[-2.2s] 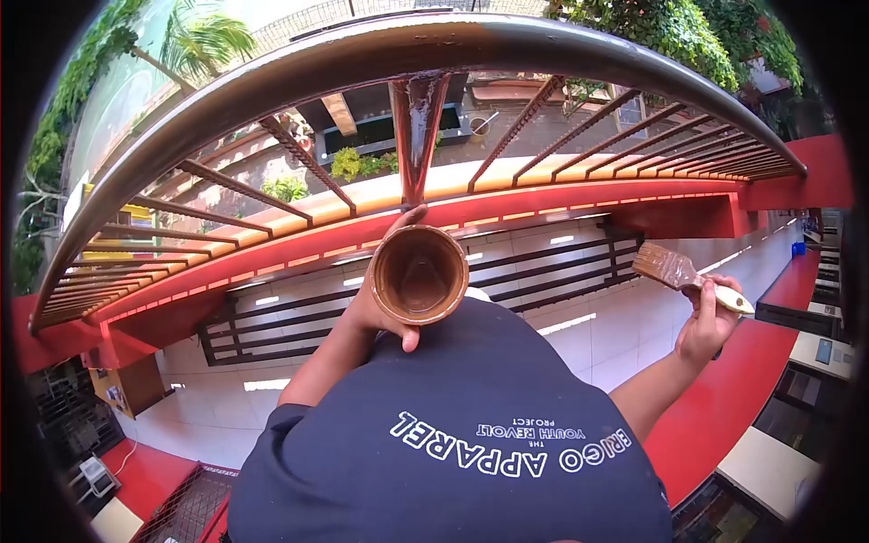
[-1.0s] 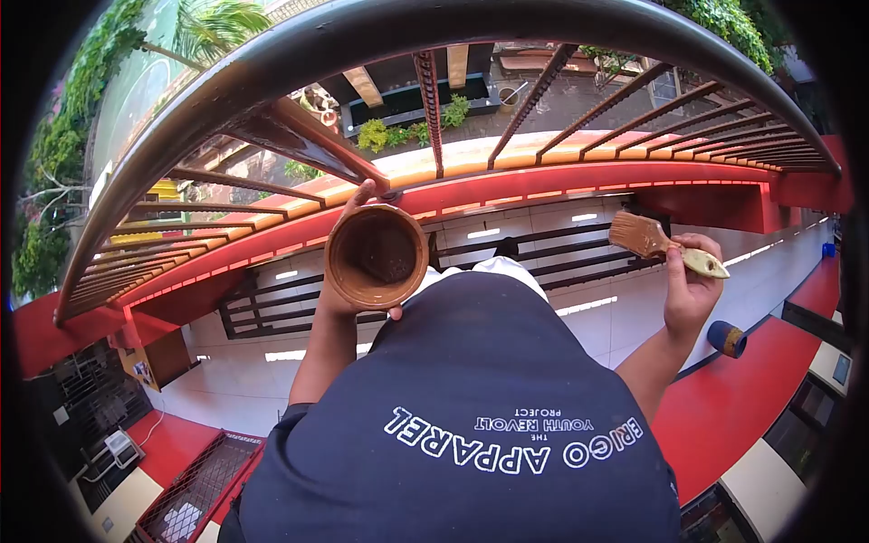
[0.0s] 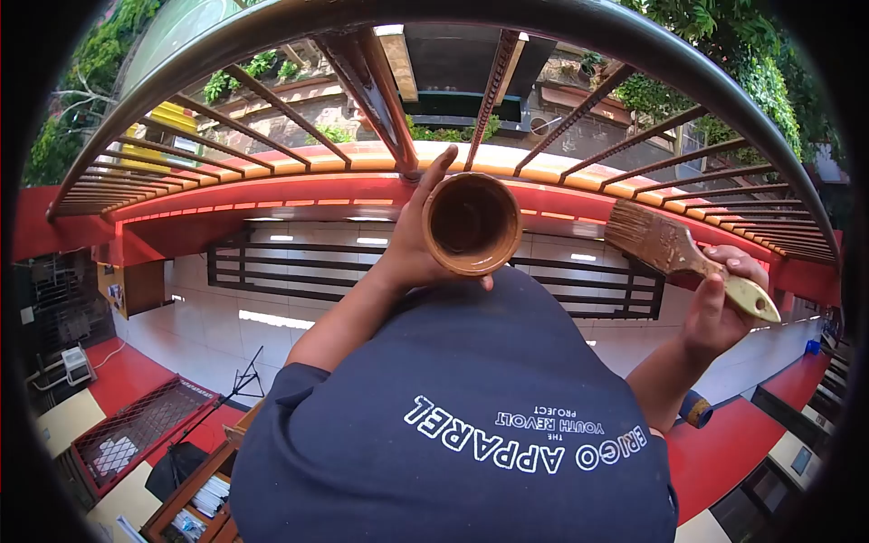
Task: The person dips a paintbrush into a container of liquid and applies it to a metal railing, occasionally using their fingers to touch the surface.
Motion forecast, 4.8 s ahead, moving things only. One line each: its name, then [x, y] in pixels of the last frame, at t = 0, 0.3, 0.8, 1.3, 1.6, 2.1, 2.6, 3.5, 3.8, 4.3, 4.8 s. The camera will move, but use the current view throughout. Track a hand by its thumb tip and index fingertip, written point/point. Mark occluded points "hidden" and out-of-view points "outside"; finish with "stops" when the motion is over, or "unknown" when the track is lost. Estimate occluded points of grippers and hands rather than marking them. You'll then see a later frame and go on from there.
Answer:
plastic cup of brown paint: [471, 224] [461, 226] [434, 224] [430, 226] [439, 222] [449, 218] [455, 225] [439, 252] [437, 247] [434, 237] [440, 243]
paintbrush with pale handle: [688, 259] [550, 241] [431, 224] [466, 251] [490, 266] [574, 222] [597, 234] [447, 252] [450, 255] [465, 251] [457, 241]
left hand: [493, 289]/[447, 148] [492, 286]/[432, 141] [468, 276]/[390, 146] [464, 273]/[389, 151] [466, 269]/[389, 150] [473, 260]/[395, 145] [480, 274]/[407, 151] [473, 288]/[399, 172] unknown
right hand: [714, 275]/[734, 263] [540, 262]/[600, 221] [420, 230]/[428, 204] [460, 262]/[485, 234] [490, 289]/[531, 267] [622, 203]/[620, 193] [660, 223]/[661, 212] [428, 252]/[447, 235] [431, 255]/[451, 238] [460, 252]/[487, 231] [440, 236]/[462, 221]

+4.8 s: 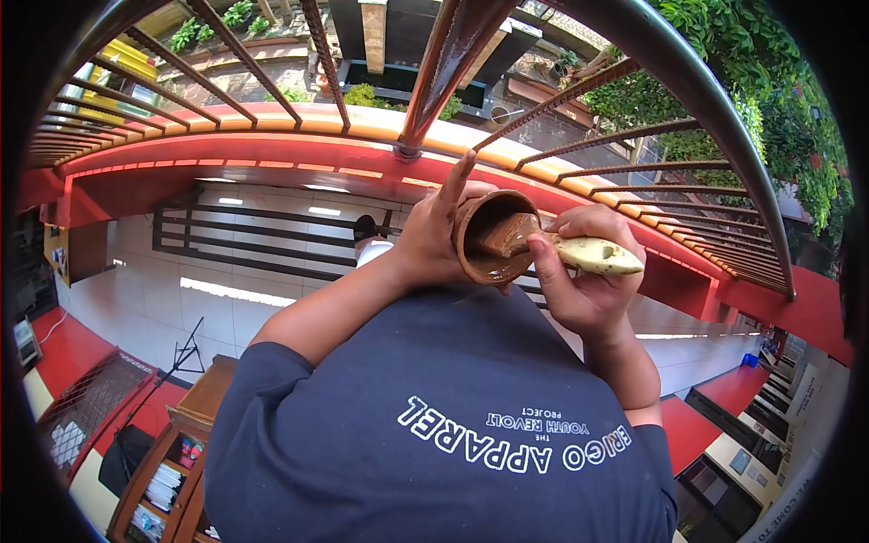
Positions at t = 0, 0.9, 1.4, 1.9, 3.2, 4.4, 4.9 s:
plastic cup of brown paint: [496, 238] [495, 223] [572, 232] [586, 244] [406, 190] [391, 196] [400, 200]
paintbrush with pale handle: [554, 247] [597, 240] [619, 255] [666, 206] [649, 208] [624, 213] [648, 209]
left hand: [507, 283]/[475, 151] [509, 265]/[458, 132] [576, 278]/[547, 144] [596, 297]/[565, 162] [403, 266]/[411, 95] [399, 270]/[389, 101] [408, 274]/[394, 109]
right hand: [533, 238]/[564, 229] [642, 243]/[647, 232] [655, 259]/[648, 249] [686, 236]/[685, 231] [651, 237]/[657, 248] [631, 235]/[634, 243] [652, 236]/[658, 243]

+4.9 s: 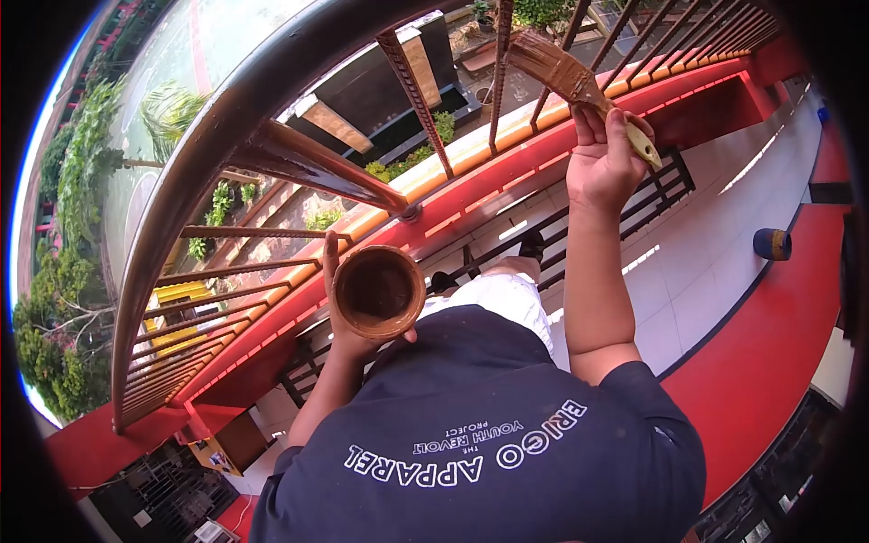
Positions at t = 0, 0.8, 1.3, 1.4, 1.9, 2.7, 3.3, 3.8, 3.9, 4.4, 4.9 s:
plastic cup of brown paint: [377, 292] [398, 277] [416, 263] [419, 262] [416, 259] [427, 264] [430, 258] [450, 245] [471, 232] [526, 187] [532, 158]
paintbrush with pale handle: [587, 92] [586, 120] [533, 147] [527, 162] [563, 136] [560, 184] [549, 176] [570, 183] [579, 186] [594, 207] [588, 203]
left hand: [424, 338]/[323, 235] [443, 324]/[343, 222] [461, 311]/[361, 205] [462, 309]/[363, 201] [465, 306]/[361, 203] [467, 309]/[379, 211] [470, 293]/[382, 210] [486, 287]/[410, 192] [502, 273]/[430, 181] [556, 234]/[494, 134] [557, 196]/[502, 116]
right hand: [614, 113]/[629, 112] [603, 140]/[622, 140] [536, 168]/[553, 173] [532, 176]/[545, 179] [580, 143]/[590, 143] [571, 175]/[575, 147] [569, 191]/[536, 163] [582, 191]/[553, 165] [585, 190]/[557, 159] [598, 216]/[574, 150] [592, 216]/[571, 149]

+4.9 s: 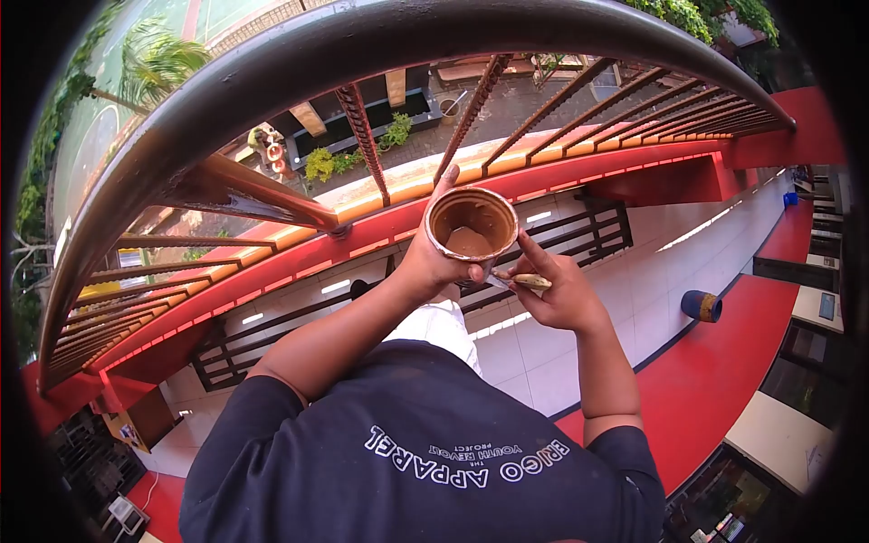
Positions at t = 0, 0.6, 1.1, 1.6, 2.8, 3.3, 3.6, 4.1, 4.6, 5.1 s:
plastic cup of brown paint: [471, 228] [384, 266] [365, 280] [356, 280] [364, 278] [375, 273] [380, 278] [368, 307] [292, 319] [281, 339]
paintbrush with pale handle: [517, 280] [470, 241] [451, 240] hidden [468, 367] [504, 318] [508, 324] [599, 318] [540, 299] [457, 331]
left hand: [486, 281]/[455, 169] [413, 319]/[347, 208] [395, 328]/[334, 229] [384, 329]/[330, 227] [332, 334]/[371, 169] [315, 318]/[402, 163] [348, 364]/[403, 149] [381, 415]/[352, 174] [324, 376]/[258, 252] [313, 391]/[246, 271]
right hand: [518, 288]/[514, 226] [481, 246]/[453, 215] [469, 247]/[436, 231] [481, 261]/[451, 245] [473, 382]/[430, 379] [500, 358]/[467, 354] [499, 363]/[473, 364] [611, 323]/[628, 311] [558, 311]/[579, 295] [474, 347]/[501, 309]

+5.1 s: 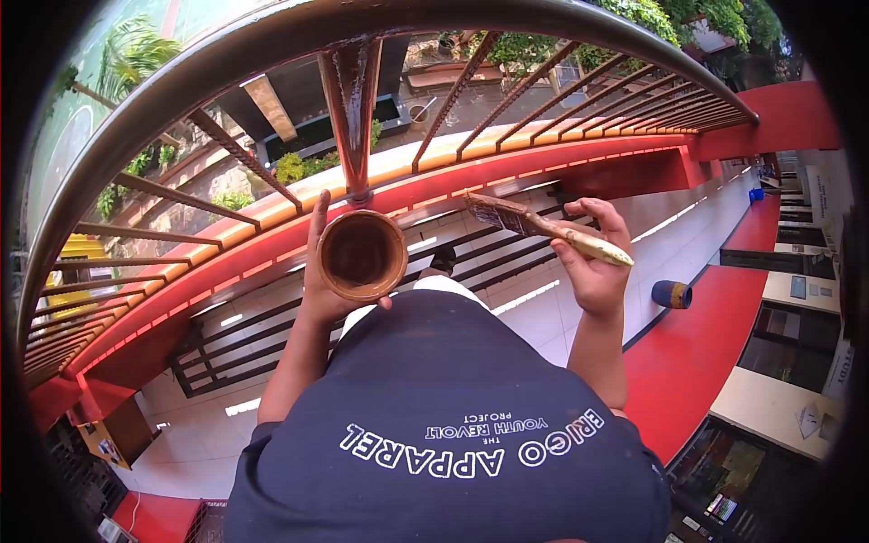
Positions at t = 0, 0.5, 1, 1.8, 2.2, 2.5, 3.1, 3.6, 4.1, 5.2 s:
plastic cup of brown paint: [361, 255] [356, 258] [386, 257] [416, 229] [412, 234] [405, 238] [434, 223] [443, 231] [452, 217] [476, 194]
paintbrush with pale handle: [543, 227] [498, 262] [553, 222] [466, 217] [442, 223] [474, 204] [519, 206] [512, 202] [509, 209] [539, 202]
left hand: [398, 307]/[320, 191] [383, 313]/[321, 189] [416, 312]/[346, 179] [458, 261]/[347, 164] [454, 265]/[345, 168] [449, 264]/[338, 176] [467, 251]/[372, 156] [467, 256]/[388, 158] [474, 245]/[394, 156] [498, 226]/[417, 144]
right hand: [554, 243]/[581, 200] [512, 281]/[507, 262] [562, 244]/[583, 219] [455, 226]/[475, 195] [429, 236]/[440, 203] [483, 195]/[506, 170] [546, 201]/[570, 193] [554, 183]/[557, 178] [551, 193]/[545, 199] [583, 195]/[573, 202]

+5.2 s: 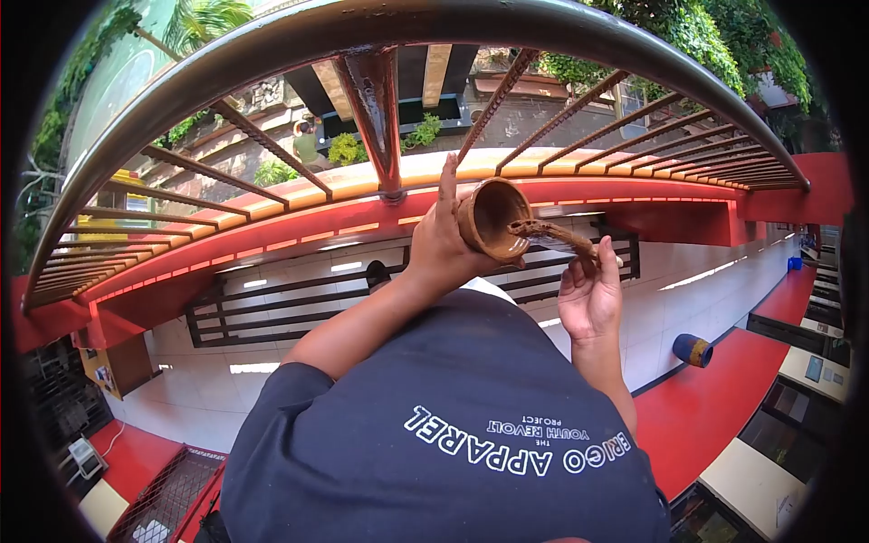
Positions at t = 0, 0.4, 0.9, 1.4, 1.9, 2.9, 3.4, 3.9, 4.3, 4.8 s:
plastic cup of brown paint: [494, 220] [476, 238] [415, 249] [389, 247] [401, 251] [408, 238] [440, 246] [450, 242] [448, 242] [466, 245]
paintbrush with pale handle: [562, 239] [552, 233] [592, 220] [654, 184] [570, 190] [600, 201] [615, 163] [566, 196] [576, 203] [565, 189]
left hand: [514, 256]/[441, 158] [492, 291]/[432, 159] [433, 303]/[387, 167] [416, 300]/[354, 169] [426, 300]/[370, 180] [429, 288]/[383, 170] [457, 299]/[445, 197] [463, 296]/[477, 227] [466, 291]/[472, 235] [480, 286]/[475, 240]
right hand: [609, 241]/[598, 246] [596, 241]/[579, 242] [611, 252]/[606, 246] [669, 221]/[674, 218] [581, 204]/[590, 207] [589, 222]/[610, 231] [632, 183]/[635, 184] [575, 207]/[580, 208] [568, 219]/[582, 222] [574, 195]/[577, 197]

